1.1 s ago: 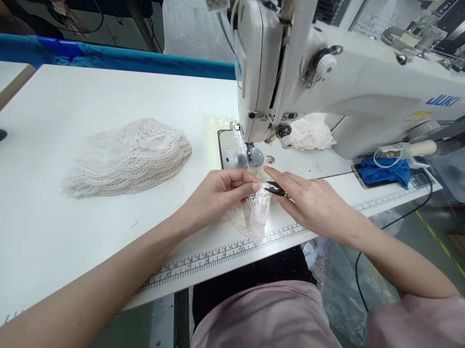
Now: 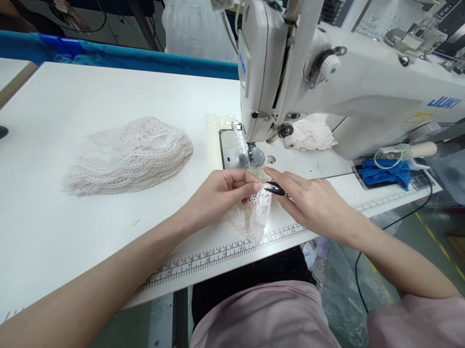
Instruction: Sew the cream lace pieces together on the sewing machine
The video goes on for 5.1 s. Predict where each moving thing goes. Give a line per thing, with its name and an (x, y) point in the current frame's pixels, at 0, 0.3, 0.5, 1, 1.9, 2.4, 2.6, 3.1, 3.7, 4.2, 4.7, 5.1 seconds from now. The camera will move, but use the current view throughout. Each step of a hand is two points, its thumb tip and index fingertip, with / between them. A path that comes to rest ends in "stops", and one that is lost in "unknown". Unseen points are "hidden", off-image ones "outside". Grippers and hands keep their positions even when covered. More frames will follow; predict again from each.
green-handled thread snips: (279, 190) (279, 190) (279, 191) (275, 189) (282, 194) (288, 206) (283, 210) (290, 205) (297, 198) (293, 206) (285, 204) (296, 199)
left hand: (270, 186)/(263, 195) (272, 185)/(263, 198) (272, 184)/(262, 197) (271, 186)/(261, 197) (269, 195)/(266, 188) (271, 194)/(267, 181) (273, 194)/(266, 183) (269, 194)/(275, 181) (270, 198)/(270, 199) (272, 199)/(269, 201) (273, 205)/(270, 210) (274, 205)/(267, 210)
right hand: (277, 195)/(266, 168) (276, 195)/(266, 168) (276, 195)/(265, 168) (285, 191)/(267, 171) (284, 197)/(272, 172) (280, 201)/(273, 196) (287, 202)/(272, 195) (286, 199)/(274, 196) (283, 197)/(272, 195) (284, 199)/(273, 197) (275, 197)/(273, 199) (277, 197)/(273, 200)

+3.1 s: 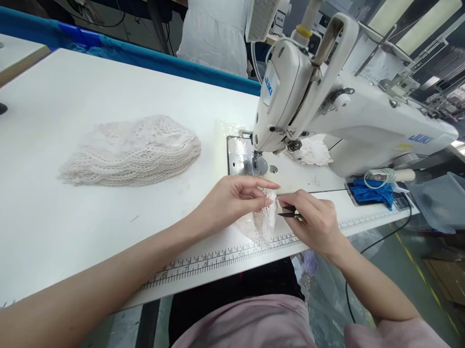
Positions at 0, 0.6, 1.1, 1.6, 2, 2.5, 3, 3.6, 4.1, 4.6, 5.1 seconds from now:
green-handled thread snips: (293, 213) (301, 206) (296, 214) (288, 212) (299, 208) (297, 199) (303, 201) (291, 202) (287, 208) (291, 202) (288, 203)
left hand: (276, 201)/(281, 190) (277, 204)/(276, 206) (279, 205)/(274, 207) (279, 211)/(274, 216) (280, 212)/(272, 216) (280, 211)/(273, 216) (280, 211)/(274, 217) (280, 207)/(275, 211) (278, 204)/(274, 210) (282, 206)/(273, 211) (269, 198)/(271, 203)
right hand: (289, 207)/(279, 204) (288, 204)/(278, 201) (287, 207)/(278, 204) (279, 204)/(277, 206) (282, 204)/(278, 207) (276, 205)/(282, 207) (282, 199)/(287, 201) (277, 204)/(297, 212) (280, 214)/(294, 231) (277, 202)/(297, 213) (279, 206)/(299, 221)

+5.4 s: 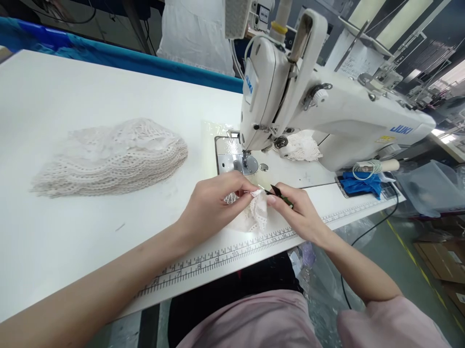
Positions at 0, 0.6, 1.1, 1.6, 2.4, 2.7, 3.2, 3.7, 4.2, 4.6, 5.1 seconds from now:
cream lace piece: (253, 215) (254, 215) (253, 209) (254, 211) (255, 215) (255, 205) (255, 205) (256, 205) (255, 206) (252, 205) (257, 204)
green-handled thread snips: (281, 196) (273, 192) (276, 196) (275, 197) (274, 206) (297, 187) (267, 195) (267, 192) (265, 190) (289, 196) (297, 187)
left hand: (253, 191)/(259, 195) (252, 195)/(256, 199) (249, 193)/(251, 198) (248, 192)/(252, 197) (253, 197)/(258, 201) (246, 189)/(248, 195) (246, 188)/(252, 194) (247, 188)/(253, 194) (246, 189)/(253, 194) (252, 186)/(249, 194) (262, 190)/(256, 193)
right hand: (267, 196)/(284, 208) (263, 194)/(276, 216) (263, 191)/(274, 214) (257, 197)/(275, 209) (255, 212)/(281, 225) (283, 189)/(294, 209) (270, 202)/(258, 183) (270, 197)/(257, 179) (267, 197)/(256, 179) (261, 201)/(268, 182) (276, 182)/(276, 197)

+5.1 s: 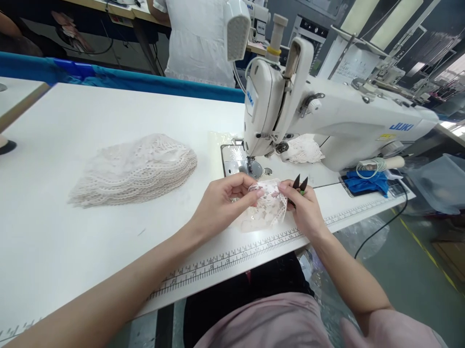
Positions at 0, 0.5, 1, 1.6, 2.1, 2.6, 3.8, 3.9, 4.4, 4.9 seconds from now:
cream lace piece: (263, 206) (265, 210) (263, 210) (269, 218) (269, 217) (270, 219) (270, 222) stops
green-handled thread snips: (300, 189) (294, 191) (294, 188) (285, 189) (291, 192) (286, 195) (280, 196) (285, 198) (284, 196) (278, 197)
left hand: (267, 192)/(262, 195) (264, 191)/(265, 200) (268, 190)/(263, 199) (271, 194)/(269, 202) (270, 194)/(270, 200) (269, 196)/(271, 204) (271, 197)/(274, 205) (271, 197)/(272, 205) stops
right hand: (280, 185)/(281, 199) (270, 187)/(271, 195) (271, 193)/(271, 195) (264, 191)/(264, 192) (284, 197)/(275, 179) (278, 200)/(270, 181) (280, 200)/(267, 188) (276, 201)/(268, 184) (274, 201)/(270, 180) (276, 203)/(269, 185)

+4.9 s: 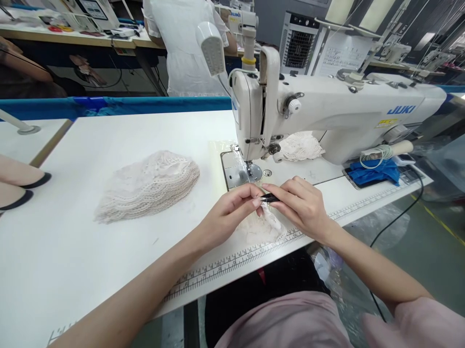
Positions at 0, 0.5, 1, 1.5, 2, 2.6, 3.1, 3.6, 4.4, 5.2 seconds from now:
cream lace piece: (262, 223) (263, 223) (263, 224) (258, 223) (260, 226) (258, 227) (256, 220) (263, 217) (251, 199) (254, 200)
green-handled thread snips: (274, 198) (273, 197) (291, 199) (294, 189) (289, 191) (290, 195) (316, 244) (292, 188) (293, 198) (312, 182)
left hand: (264, 198)/(266, 209) (264, 198)/(267, 210) (263, 197)/(266, 209) (260, 196)/(265, 206) (262, 199)/(266, 210) (262, 197)/(263, 211) (257, 193)/(257, 206) (260, 196)/(261, 202) (251, 211)/(259, 218) (248, 185)/(250, 187)
right hand: (272, 204)/(264, 187) (272, 201)/(262, 185) (265, 206)/(263, 198) (270, 200)/(270, 196) (264, 205)/(268, 202) (263, 209)/(263, 205) (308, 285)/(311, 283) (262, 204)/(270, 198) (266, 211)/(266, 206) (316, 186)/(309, 176)

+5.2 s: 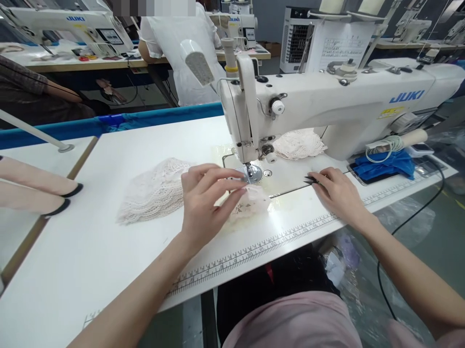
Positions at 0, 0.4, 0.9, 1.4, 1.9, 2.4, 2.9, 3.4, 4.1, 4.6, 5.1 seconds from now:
cream lace piece: (248, 201) (230, 256) (231, 213) (238, 204) (235, 190) (236, 188) (237, 187) (235, 187) (235, 187) (239, 181) (235, 178)
green-handled thread snips: (314, 180) (325, 181) stops
left hand: (243, 186)/(244, 188) (261, 202)/(255, 211) (249, 185)/(248, 186) (238, 176)/(238, 176) (254, 196)/(253, 180) (253, 192)/(252, 177) (253, 194)/(253, 179) (254, 193)/(254, 179) (253, 191)/(254, 178) (256, 201)/(251, 188) (236, 184)/(239, 187)
right hand: (317, 184)/(310, 174) (276, 214)/(267, 196) (279, 167)/(266, 171) (262, 186)/(256, 190) (263, 183)/(256, 183) (263, 180)/(258, 181) (264, 178)/(258, 181) (265, 178)/(257, 180) (265, 177)/(257, 179) (267, 176)/(257, 180) (258, 186)/(253, 185)

